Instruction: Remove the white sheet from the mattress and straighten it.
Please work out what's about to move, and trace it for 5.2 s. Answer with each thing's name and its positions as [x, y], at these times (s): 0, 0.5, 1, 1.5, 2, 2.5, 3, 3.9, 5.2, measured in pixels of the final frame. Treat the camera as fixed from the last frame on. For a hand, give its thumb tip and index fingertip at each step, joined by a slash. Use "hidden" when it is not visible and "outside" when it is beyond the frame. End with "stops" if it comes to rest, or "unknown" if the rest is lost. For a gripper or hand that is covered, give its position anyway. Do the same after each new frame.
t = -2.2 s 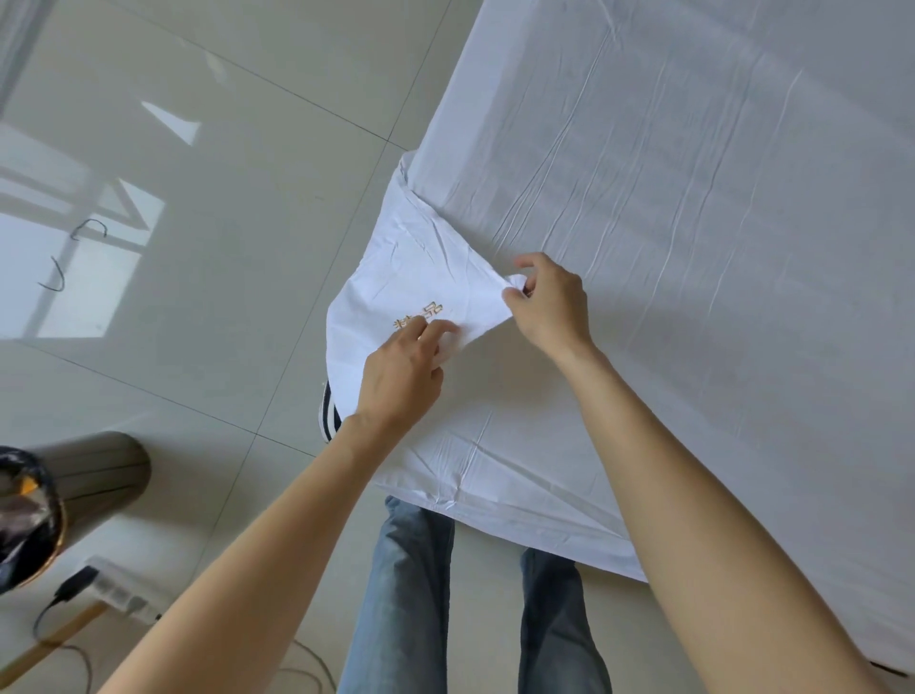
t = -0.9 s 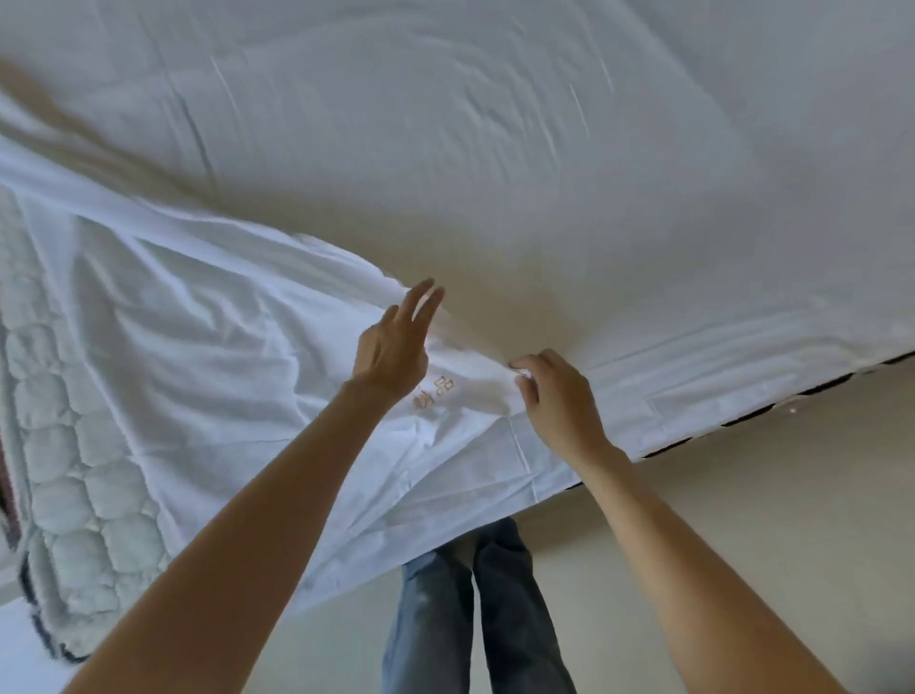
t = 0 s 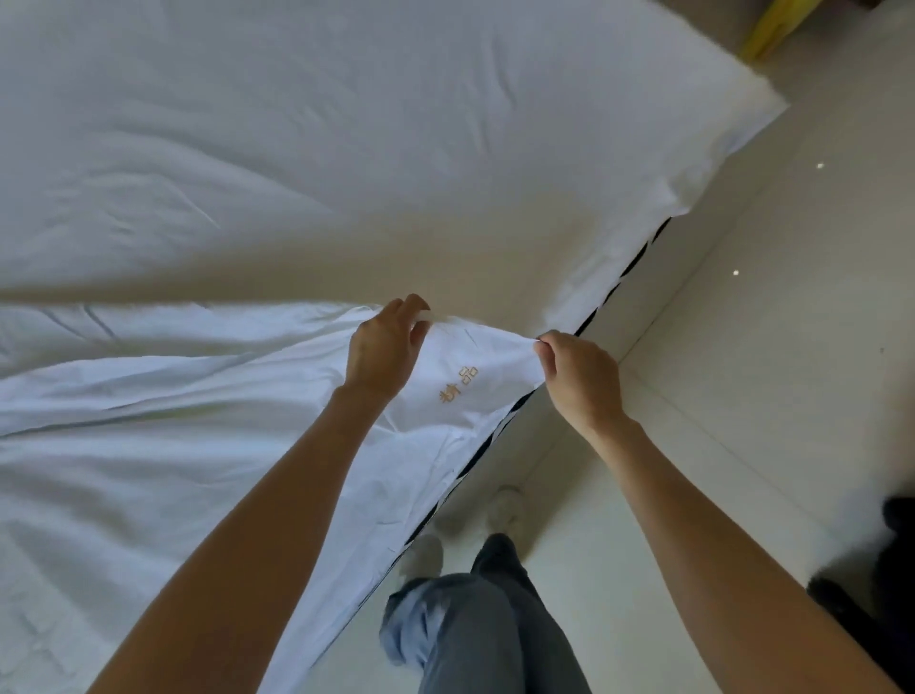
white bed sheet: [243, 258] [457, 25] outside outside outside outside outside outside outside
left hand: [424, 321]/[418, 315] [601, 103]/[602, 97] outside outside [758, 20]/[744, 19] [734, 46]/[714, 50] outside [640, 24]/[629, 11] outside
right hand: [548, 334]/[545, 345] [727, 124]/[713, 142] outside outside [833, 25]/[816, 34] [777, 34]/[778, 30] outside outside/[703, 3] outside

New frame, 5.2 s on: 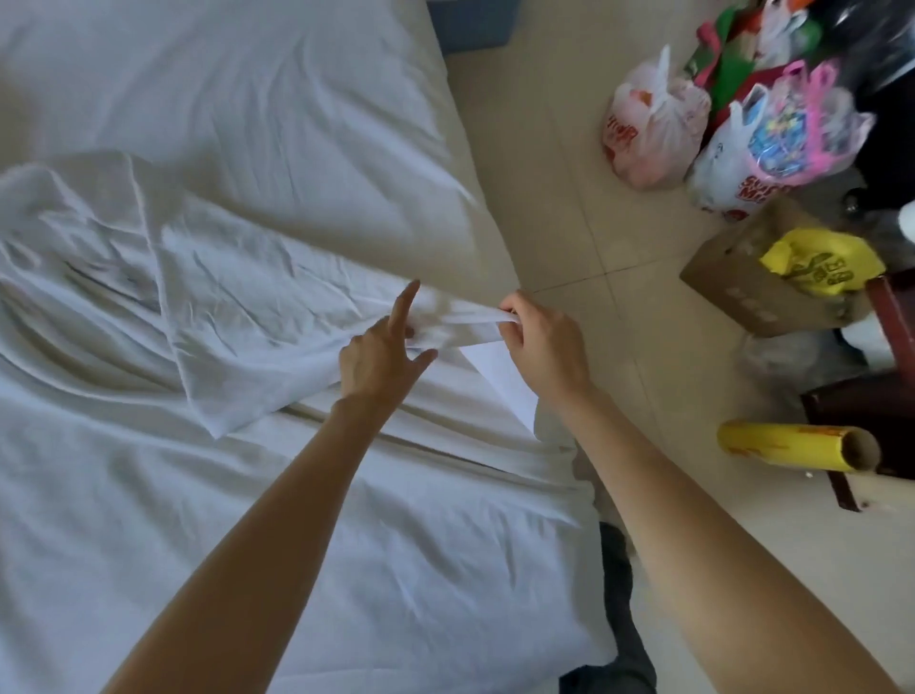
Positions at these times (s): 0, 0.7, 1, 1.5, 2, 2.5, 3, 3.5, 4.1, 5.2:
white bed sheet: [229, 329] [483, 260] [446, 148] [471, 73] [418, 75] [226, 165] [170, 111] outside outside outside
left hand: [434, 347]/[416, 285] [593, 234]/[587, 226] [565, 216]/[558, 175] [564, 30]/[560, 31] [529, 63]/[528, 47] [299, 102]/[283, 89] [281, 82]/[272, 71] outside outside outside
right hand: [508, 320]/[513, 319] [692, 202]/[685, 207] [675, 166]/[669, 171] [642, 84]/[645, 86] [620, 80]/[601, 78] [377, 54]/[372, 55] [330, 37]/[332, 44] outside outside outside

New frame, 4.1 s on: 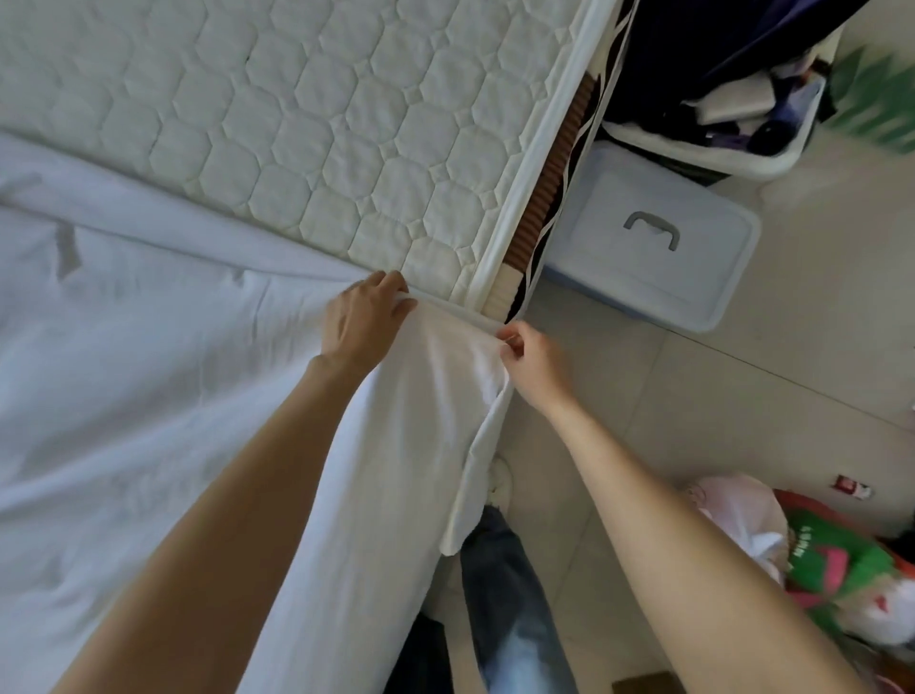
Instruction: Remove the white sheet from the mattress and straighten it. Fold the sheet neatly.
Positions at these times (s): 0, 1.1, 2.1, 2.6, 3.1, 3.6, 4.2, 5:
white bed sheet: [172, 415] [159, 395] outside outside [3, 354] outside outside outside
left hand: [408, 295]/[396, 292] [389, 282]/[388, 277] [150, 254]/[153, 199] [144, 187]/[146, 188] [59, 266]/[12, 256] outside [41, 232]/outside [21, 207]/outside
right hand: [504, 348]/[498, 340] [477, 316]/[478, 307] [221, 224]/[233, 223] [256, 236]/[245, 226] [85, 184]/[88, 183] [21, 120]/[33, 115] outside outside

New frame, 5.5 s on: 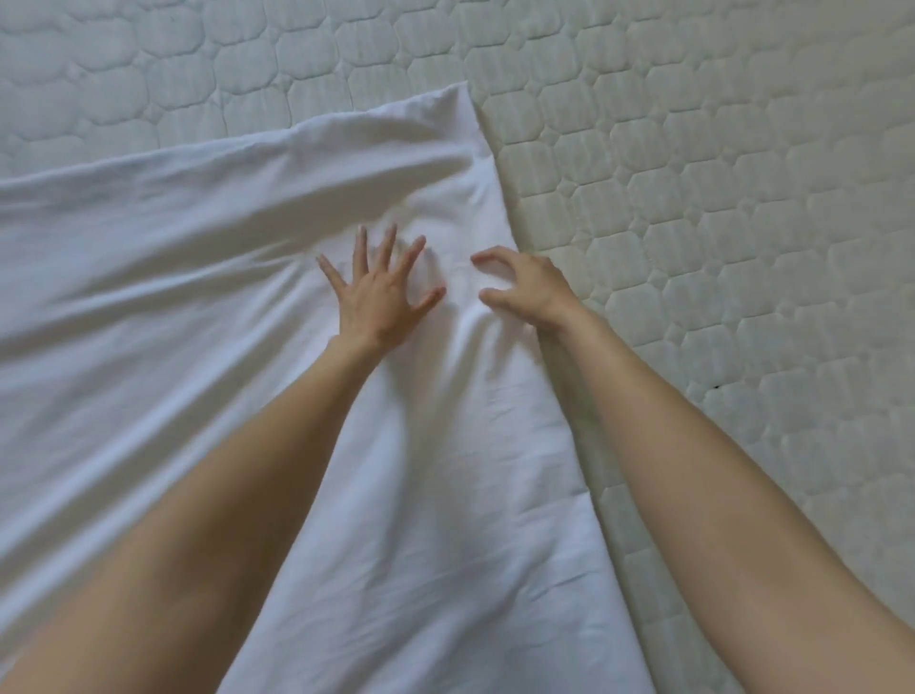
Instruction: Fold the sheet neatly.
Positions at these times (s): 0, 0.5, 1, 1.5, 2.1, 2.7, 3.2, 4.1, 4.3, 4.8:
white bed sheet: [257, 372] [287, 487] [306, 588] [359, 679] outside outside outside outside outside outside
left hand: [445, 286]/[420, 235] [519, 571]/[512, 497] outside/[566, 683] outside outside outside outside outside outside outside
right hand: [482, 294]/[473, 255] [579, 487]/[580, 451] outside outside outside outside outside outside outside outside

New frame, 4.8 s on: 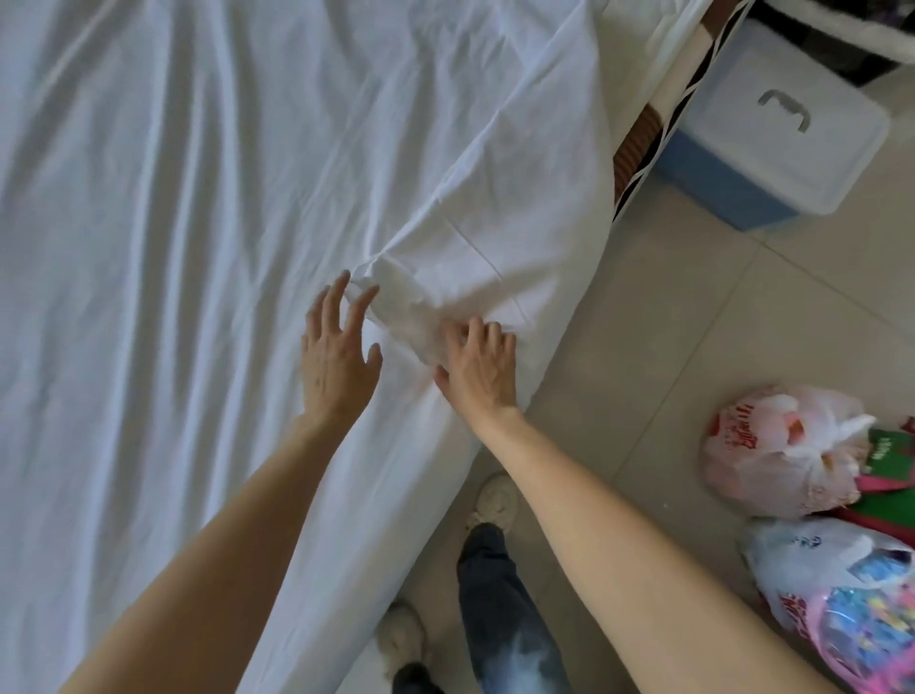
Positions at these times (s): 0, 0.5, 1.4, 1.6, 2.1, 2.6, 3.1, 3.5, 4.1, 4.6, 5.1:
white bed sheet: [229, 272] [210, 282] outside outside outside [21, 413] [2, 397] outside outside outside outside
left hand: [370, 346]/[366, 286] [386, 348]/[404, 344] outside outside outside outside outside outside outside outside outside
right hand: [446, 382]/[457, 341] [466, 399]/[455, 369] [185, 668]/[155, 656] [169, 656]/[149, 646] outside outside outside outside outside outside outside

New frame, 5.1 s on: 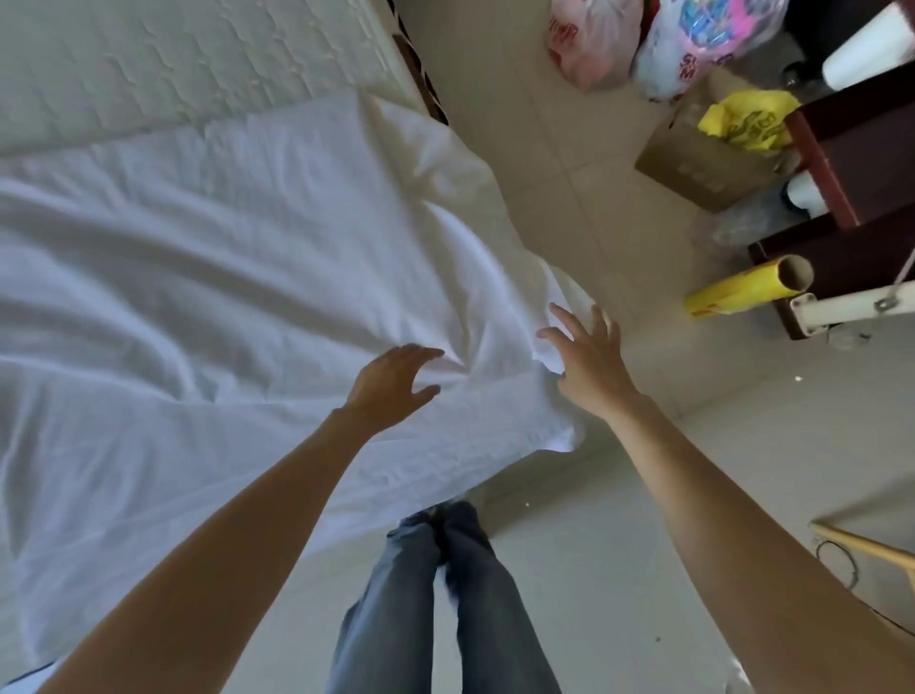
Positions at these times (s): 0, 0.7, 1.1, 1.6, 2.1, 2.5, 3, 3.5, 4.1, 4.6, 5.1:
white bed sheet: [257, 329] [237, 323] [220, 311] [190, 315] [189, 364] [203, 380] [162, 402] [179, 408] [212, 382] [265, 365] [262, 380]
left hand: [438, 383]/[439, 348] [112, 432]/[108, 390] [57, 371]/[52, 333] [52, 361]/[31, 337] [41, 526]/[81, 476] [89, 599]/[73, 557] outside/[23, 581] [20, 641]/[1, 629] [237, 570]/[225, 526] [275, 449]/[288, 429] [328, 494]/[327, 437]
right hand: [576, 360]/[546, 329] [208, 424]/[192, 400] [188, 343]/[181, 340] [137, 329]/[148, 307] [250, 438]/[231, 430] [244, 554]/[212, 509] [193, 509]/[178, 491] [246, 531]/[203, 511] [302, 505]/[281, 481] [373, 380]/[364, 376] [502, 433]/[478, 412]

